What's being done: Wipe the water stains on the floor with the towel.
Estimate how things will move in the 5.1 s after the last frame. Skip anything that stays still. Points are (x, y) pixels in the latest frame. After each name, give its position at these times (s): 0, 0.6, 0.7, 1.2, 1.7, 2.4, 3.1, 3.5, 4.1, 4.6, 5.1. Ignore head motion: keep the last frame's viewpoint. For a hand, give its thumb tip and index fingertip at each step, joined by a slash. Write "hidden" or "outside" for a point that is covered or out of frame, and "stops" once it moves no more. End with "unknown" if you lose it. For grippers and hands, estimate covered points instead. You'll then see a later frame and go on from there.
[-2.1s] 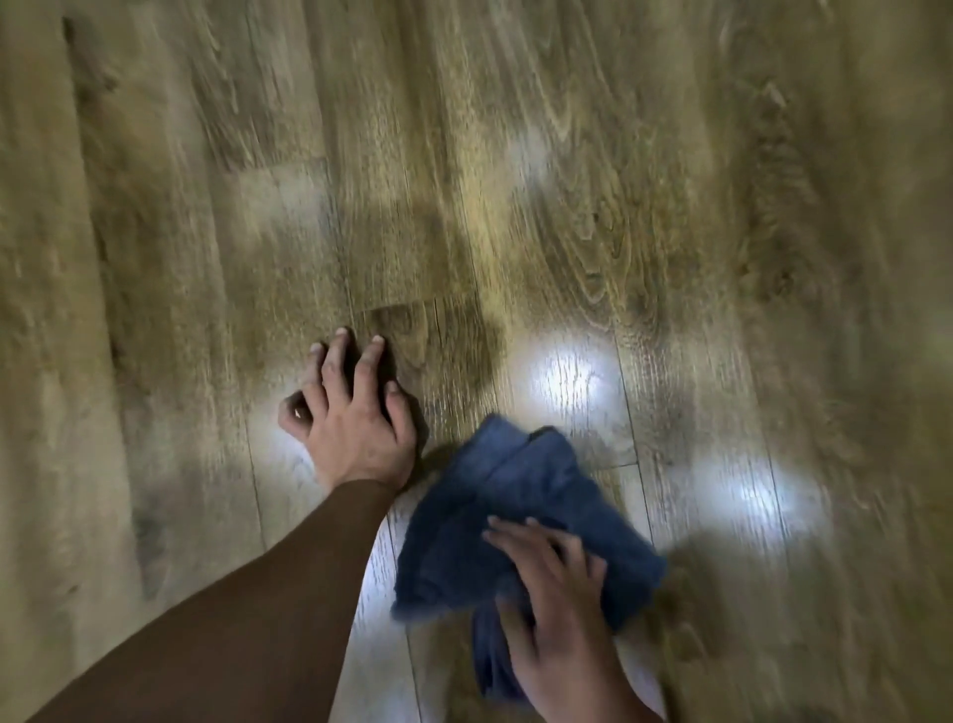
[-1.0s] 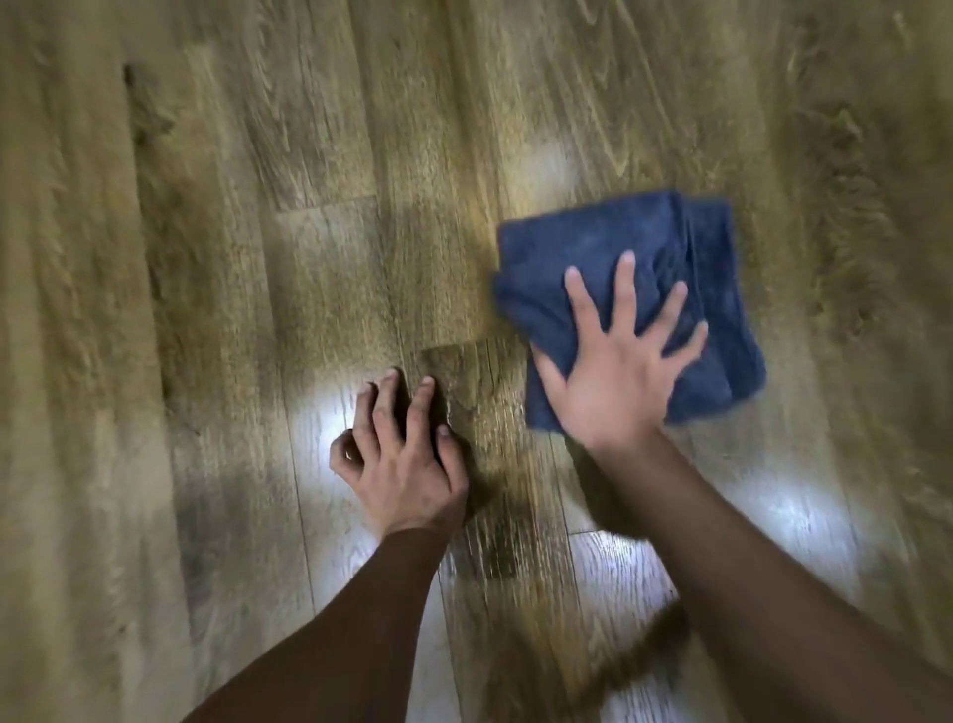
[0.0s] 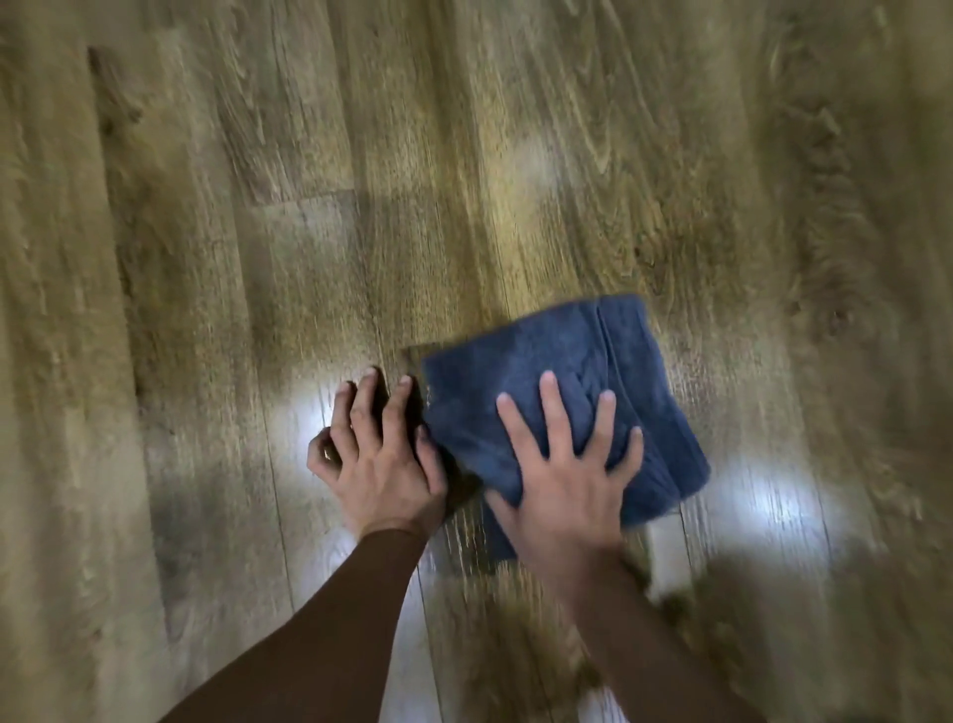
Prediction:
blue towel: (563, 420) (526, 242) (537, 327) (550, 387) (477, 238) (459, 488) (367, 164) (584, 247) (686, 475) (662, 572) (850, 576)
left hand: (416, 432)/(398, 384) (418, 429)/(401, 385) (420, 430)/(401, 385) (316, 341)/(198, 302) (317, 348)/(196, 300) (289, 334)/(201, 298) (281, 328)/(190, 296) (278, 322)/(199, 298) (437, 551)/(378, 508) (505, 584)/(456, 524) outside/(610, 632)
right hand: (486, 485)/(510, 395) (453, 307)/(477, 229) (471, 402)/(493, 320) (479, 461)/(501, 373) (387, 294)/(417, 208) (403, 597)/(401, 495) (298, 223)/(309, 144) (517, 295)/(542, 220) (596, 519)/(634, 448) (600, 644)/(620, 565) (744, 599)/(795, 534)

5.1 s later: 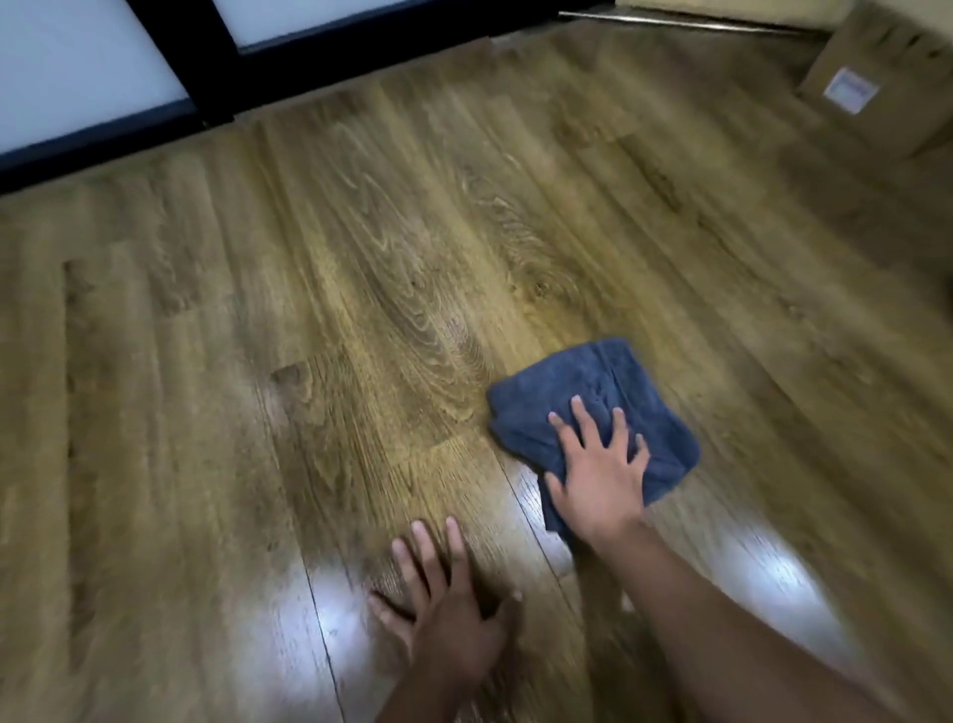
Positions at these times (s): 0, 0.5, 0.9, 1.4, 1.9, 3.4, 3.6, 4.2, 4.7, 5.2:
blue towel: (593, 426) (630, 565) (651, 474) (386, 641) (543, 420) (296, 657) (362, 625) (300, 488) (312, 512) (281, 561)
left hand: (521, 592)/(444, 521) (531, 590)/(496, 495) (342, 640)/(216, 591) (160, 717)/(171, 627) (297, 595)/(216, 584) (134, 691)/(119, 689) (199, 678)/(107, 681) (210, 687)/(95, 685) stops
right hand: (541, 472)/(554, 414) (566, 655)/(584, 566) (578, 491)/(605, 441) outside/(340, 708) (506, 456)/(511, 408) outside outside/(346, 673) (258, 561)/(239, 499) (304, 572)/(281, 526) (276, 676)/(238, 617)

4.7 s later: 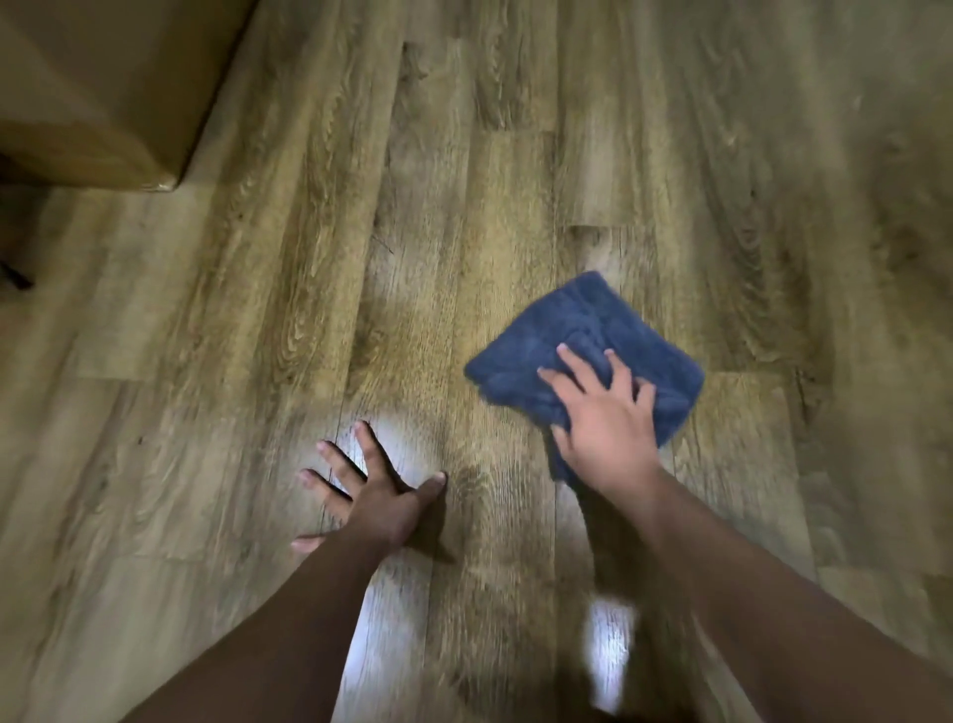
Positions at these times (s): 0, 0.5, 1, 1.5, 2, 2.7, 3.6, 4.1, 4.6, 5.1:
blue towel: (584, 373) (538, 401) (501, 235) (495, 361) (458, 249) (399, 592) (329, 276) (388, 491) (345, 304) (406, 512)
left hand: (454, 472)/(366, 417) (450, 476)/(367, 418) (450, 477)/(362, 424) (449, 474)/(360, 422) (446, 475)/(356, 422) (252, 494)/(258, 476) (273, 481)/(243, 453) (262, 469)/(239, 451) (271, 472)/(242, 452) (266, 484)/(239, 451)
right hand: (554, 422)/(547, 371) (505, 494)/(488, 428) (469, 282)/(459, 243) (509, 454)/(472, 400) (422, 301)/(411, 259) (390, 722)/(358, 634) (293, 321)/(303, 287) (357, 559)/(354, 510) (305, 346)/(312, 310) (373, 624)/(356, 548)

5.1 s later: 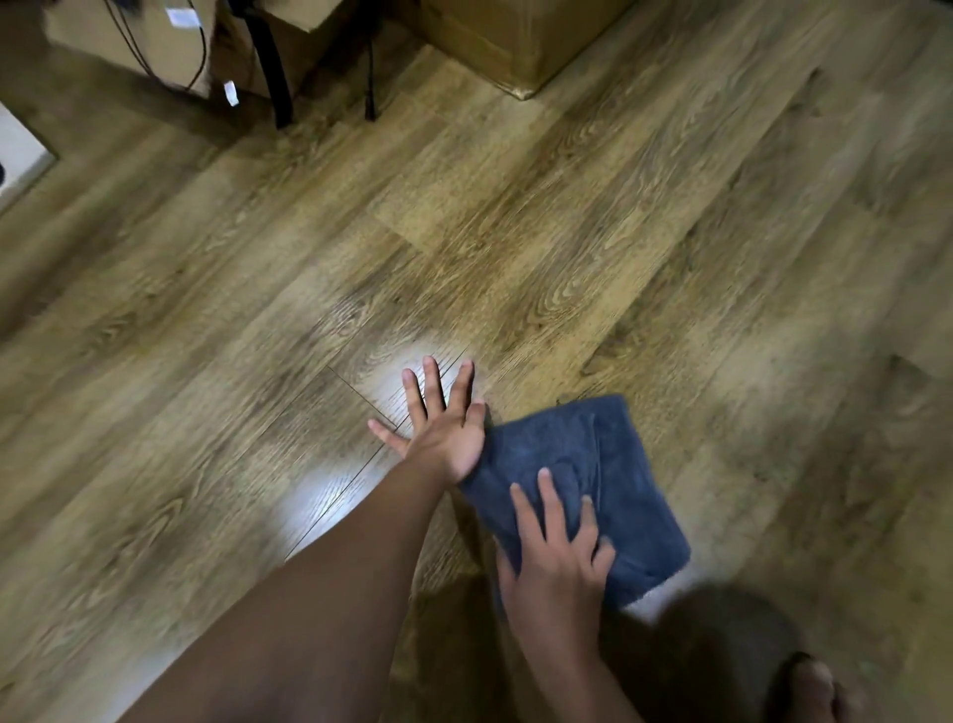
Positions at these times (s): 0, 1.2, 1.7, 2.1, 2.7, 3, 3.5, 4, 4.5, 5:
blue towel: (575, 504) (600, 526) (928, 442) (683, 519) (829, 338) (852, 295) (670, 487) (566, 457) (613, 351) (371, 632)
left hand: (479, 402)/(469, 359) (567, 381)/(570, 344) (634, 421)/(607, 348) (611, 399)/(612, 347) (672, 382)/(638, 313) (674, 382)/(642, 310) (621, 347)/(621, 318) (428, 402)/(431, 379) (406, 423)/(413, 404) (349, 354)/(379, 391)
right hand: (497, 572)/(516, 502) (536, 582)/(543, 534) (865, 419)/(911, 413) (575, 575)/(615, 512) (767, 344)/(809, 315) (792, 301)/(825, 275) (592, 535)/(615, 487) (519, 511)/(524, 456) (566, 386)/(571, 350) (357, 648)/(355, 597)

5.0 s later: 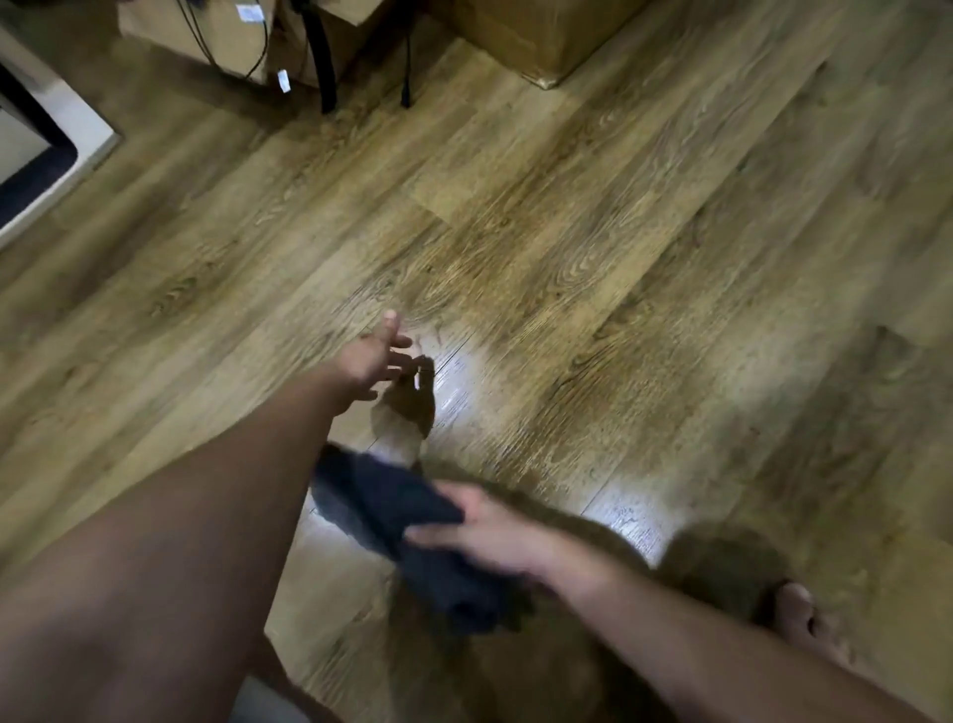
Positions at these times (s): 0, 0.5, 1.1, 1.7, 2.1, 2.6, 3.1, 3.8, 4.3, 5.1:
blue towel: (414, 534) (505, 457) (520, 461) (527, 463) (607, 281) (471, 526) (558, 246) (538, 234) (428, 373) (352, 344)
left hand: (394, 309)/(415, 346) (434, 382)/(425, 378) (504, 435)/(500, 423) (462, 405)/(416, 353) (451, 414)/(399, 376) (400, 391)/(386, 375) (387, 392)/(323, 380) (369, 412)/(330, 380) stops
right hand: (405, 542)/(399, 508) (527, 424)/(573, 369) (548, 408)/(551, 420) (492, 515)/(493, 416) (590, 279)/(607, 234) (465, 579)/(445, 506) (534, 245)/(558, 211) (515, 233)/(536, 195) (423, 393)/(395, 342) (343, 357)/(317, 320)

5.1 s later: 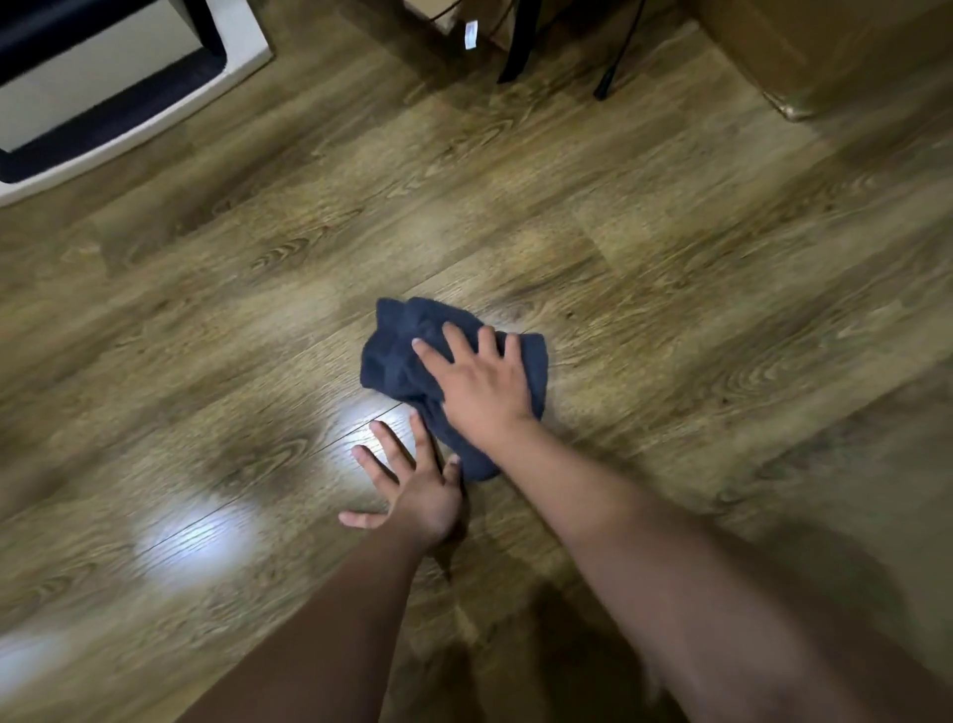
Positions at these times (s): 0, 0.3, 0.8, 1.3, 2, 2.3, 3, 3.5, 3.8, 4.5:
blue towel: (454, 376) (661, 264) (503, 447) (805, 426) (922, 715) outside outside outside outside outside
left hand: (454, 454)/(417, 409) (459, 451)/(417, 406) (450, 453)/(422, 414) (452, 443)/(419, 405) (886, 673)/(931, 589) outside outside outside outside outside
right hand: (441, 388)/(424, 337) (641, 268)/(667, 218) (479, 473)/(484, 410) (779, 424)/(828, 372) (871, 679)/outside outside outside outside outside outside

